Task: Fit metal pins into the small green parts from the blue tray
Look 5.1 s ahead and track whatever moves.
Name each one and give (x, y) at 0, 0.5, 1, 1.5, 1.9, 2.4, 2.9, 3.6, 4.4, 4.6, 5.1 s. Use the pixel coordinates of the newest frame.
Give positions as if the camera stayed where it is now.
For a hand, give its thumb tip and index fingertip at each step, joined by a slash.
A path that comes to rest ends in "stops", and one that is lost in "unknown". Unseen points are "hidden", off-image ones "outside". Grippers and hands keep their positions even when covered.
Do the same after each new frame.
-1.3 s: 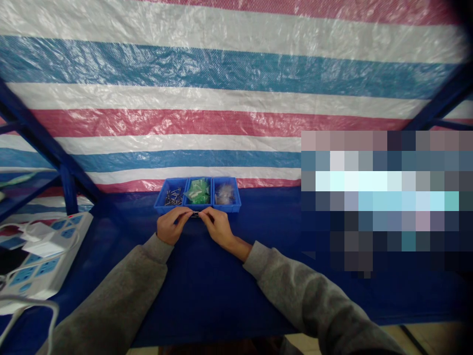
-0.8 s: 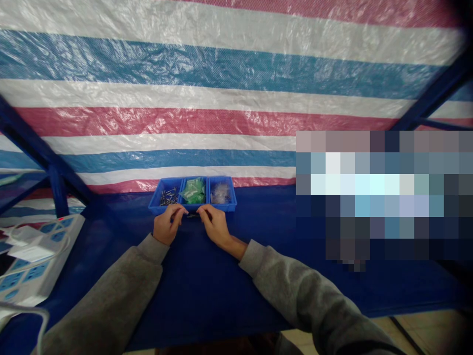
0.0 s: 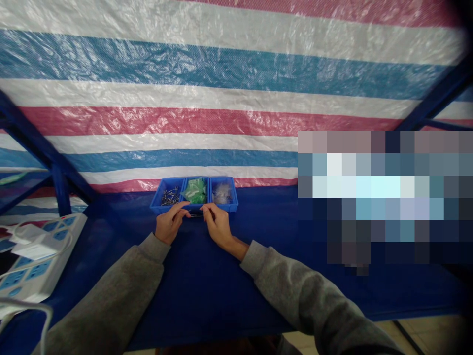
left hand: (185, 211)/(189, 203) (188, 212)/(190, 201) (186, 209)/(189, 198) (186, 209)/(187, 201) (188, 210)/(187, 205) (189, 212)/(188, 206) (189, 214)/(189, 217) (188, 214)/(191, 215) (188, 215)/(192, 211) (182, 212)/(187, 203) (187, 212)/(188, 207)
right hand: (206, 208)/(200, 211) (205, 209)/(200, 210) (206, 209)/(201, 209) (199, 213)/(198, 217) (194, 217)/(195, 220) (196, 216)/(195, 219) (200, 213)/(197, 213) (200, 211)/(199, 220) (198, 213)/(196, 222) (202, 210)/(196, 213) (204, 209)/(197, 213)

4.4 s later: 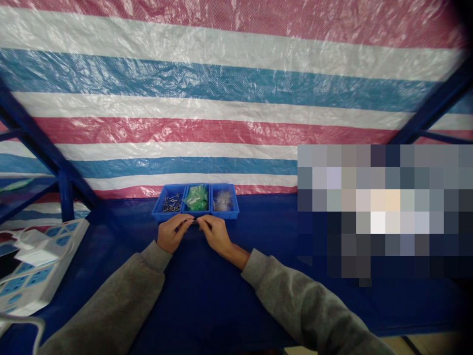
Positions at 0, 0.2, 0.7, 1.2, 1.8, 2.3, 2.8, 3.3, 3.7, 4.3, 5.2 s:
left hand: (190, 222)/(194, 218) (184, 219)/(189, 210) (189, 219)/(190, 214) (189, 219)/(193, 214) (192, 222)/(195, 217) (166, 201)/(163, 193) (196, 226)/(196, 222) (195, 226)/(195, 225) (195, 225)/(194, 225) (186, 225)/(197, 223) (193, 223)/(194, 217)
right hand: (200, 220)/(198, 229) (204, 217)/(198, 220) (206, 216)/(198, 220) (206, 216)/(200, 215) (201, 219)/(197, 224) (203, 218)/(198, 224) (205, 217)/(199, 222) stops

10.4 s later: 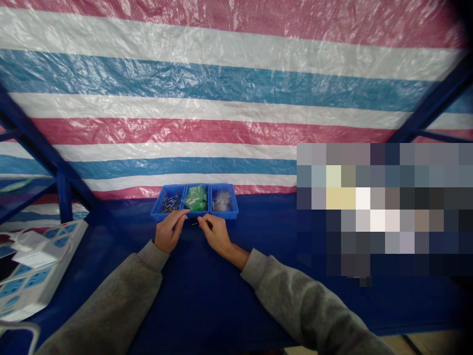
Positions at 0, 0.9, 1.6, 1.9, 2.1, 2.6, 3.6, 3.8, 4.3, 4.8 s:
left hand: (184, 220)/(190, 211) (185, 220)/(190, 215) (186, 220)/(188, 215) (187, 221)/(189, 214) (190, 222)/(191, 218) (188, 220)/(188, 226) stops

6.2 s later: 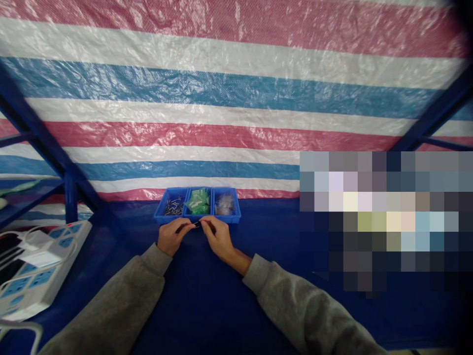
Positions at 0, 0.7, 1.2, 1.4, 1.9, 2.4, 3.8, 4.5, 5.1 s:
thin metal pin: (197, 224) (196, 223) (181, 209) (173, 204) hidden hidden hidden hidden hidden
left hand: (194, 226)/(192, 226) (193, 227)/(194, 222) (178, 214)/(179, 212) (170, 207)/(168, 206) (174, 210)/(173, 211) (194, 227)/(193, 222) (197, 229)/(196, 227) (193, 224)/(193, 226) (189, 223)/(191, 223)

